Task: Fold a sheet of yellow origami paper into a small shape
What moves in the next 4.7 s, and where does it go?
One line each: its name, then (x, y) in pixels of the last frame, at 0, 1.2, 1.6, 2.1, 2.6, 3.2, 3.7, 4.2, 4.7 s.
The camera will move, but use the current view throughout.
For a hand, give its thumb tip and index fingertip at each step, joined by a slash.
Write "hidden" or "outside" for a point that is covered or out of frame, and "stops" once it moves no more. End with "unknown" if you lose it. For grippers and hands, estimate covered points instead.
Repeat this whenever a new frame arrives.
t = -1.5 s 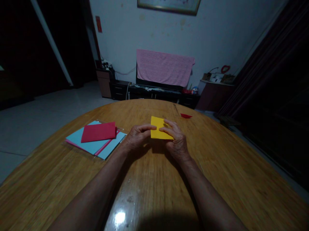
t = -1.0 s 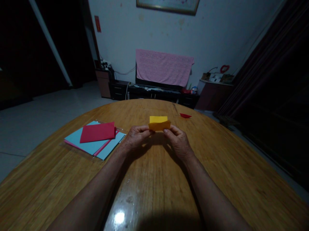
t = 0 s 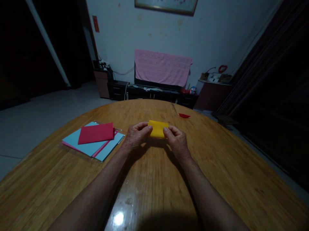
yellow origami paper: (158, 129) (157, 132) (157, 132) (157, 132) (157, 132) (157, 132) (155, 137) (156, 140) (156, 133)
left hand: (154, 127)/(154, 126) (155, 127)/(153, 128) (155, 127)/(153, 129) (154, 127)/(152, 130) (154, 128)/(153, 130) (153, 128)/(152, 129) (154, 131)/(154, 132) (156, 134)/(157, 136) (153, 130)/(154, 130)
right hand: (164, 128)/(162, 130) (164, 129)/(162, 130) (164, 129)/(162, 131) (163, 129)/(164, 126) (163, 128)/(161, 127) (163, 129)/(161, 127) (161, 132)/(158, 131) (158, 132)/(157, 130) (162, 128)/(159, 128)

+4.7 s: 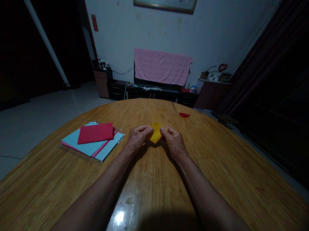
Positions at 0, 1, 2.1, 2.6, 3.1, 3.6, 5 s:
left hand: (153, 129)/(154, 129) (153, 129)/(154, 129) (152, 129)/(153, 130) (149, 128)/(149, 128) (149, 129)/(149, 131) (149, 129)/(149, 131) (151, 133)/(150, 135)
right hand: (162, 128)/(159, 127) (157, 132)/(155, 130) (162, 128)/(160, 130) (152, 135)/(150, 136) (154, 136)/(153, 140) (154, 136)/(153, 141) (156, 137)/(159, 141)

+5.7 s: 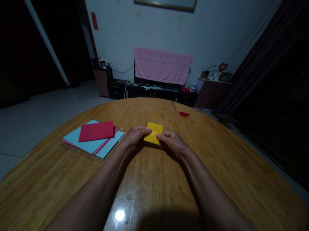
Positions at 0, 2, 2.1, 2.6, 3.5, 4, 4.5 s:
yellow origami paper: (154, 133) (159, 132) (159, 131) (159, 129) (157, 125) (157, 125) (160, 123)
left hand: (151, 131)/(150, 133) (152, 127)/(155, 135) (152, 127)/(155, 135) (155, 132)/(152, 135) (156, 133)/(151, 137) (155, 132)/(151, 136) (151, 124)/(150, 129)
right hand: (157, 135)/(160, 141) (163, 131)/(162, 128) (163, 131)/(162, 127) (164, 129)/(165, 129) (158, 132)/(159, 129) (154, 136)/(155, 133) (157, 134)/(158, 131)

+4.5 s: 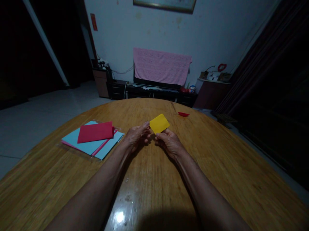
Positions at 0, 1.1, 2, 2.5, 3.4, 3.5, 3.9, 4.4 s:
left hand: (151, 124)/(149, 129) (154, 135)/(151, 138) (152, 137)/(149, 139) (151, 135)/(148, 138) (158, 133)/(155, 136) (156, 131)/(154, 132) (153, 127)/(152, 132) (152, 126)/(151, 131)
right hand: (156, 135)/(157, 131) (155, 133)/(157, 131) (158, 134)/(160, 131) (170, 130)/(175, 128) (163, 130)/(165, 130) (163, 130)/(165, 130) (161, 131)/(162, 131) (161, 132)/(161, 130)

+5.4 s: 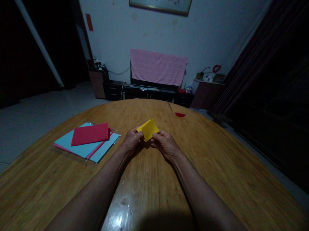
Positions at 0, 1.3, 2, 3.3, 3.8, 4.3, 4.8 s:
yellow origami paper: (149, 130) (152, 136) (151, 140) (149, 144) (149, 143) (148, 139) (149, 139)
left hand: (149, 133)/(151, 129) (142, 134)/(144, 128) (140, 139)/(144, 139) (136, 135)/(144, 135) (138, 137)/(143, 135) (140, 135)/(144, 133) (143, 140)/(144, 137)
right hand: (153, 134)/(153, 132) (159, 139)/(159, 128) (162, 141)/(155, 136) (163, 150)/(153, 146) (161, 155)/(152, 148) (156, 153)/(149, 152) (154, 148)/(151, 152)

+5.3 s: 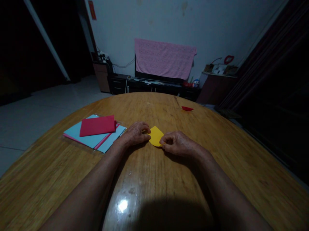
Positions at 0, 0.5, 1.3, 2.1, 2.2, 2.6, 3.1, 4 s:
yellow origami paper: (156, 136) (157, 124) (156, 117) (157, 116) (157, 116) (160, 117) (162, 115) (162, 113)
left hand: (150, 136)/(150, 133) (147, 124)/(145, 133) (153, 122)/(151, 122) (156, 125)/(159, 122) (156, 125)/(159, 122) (158, 126)/(161, 122) (159, 127)/(163, 120) (162, 123)/(161, 115)
right hand: (165, 146)/(162, 149) (165, 132)/(163, 135) (161, 132)/(157, 132) (164, 127)/(162, 129) (165, 127)/(163, 129) (167, 124)/(165, 126) (169, 122)/(169, 124) (167, 123)/(168, 122)

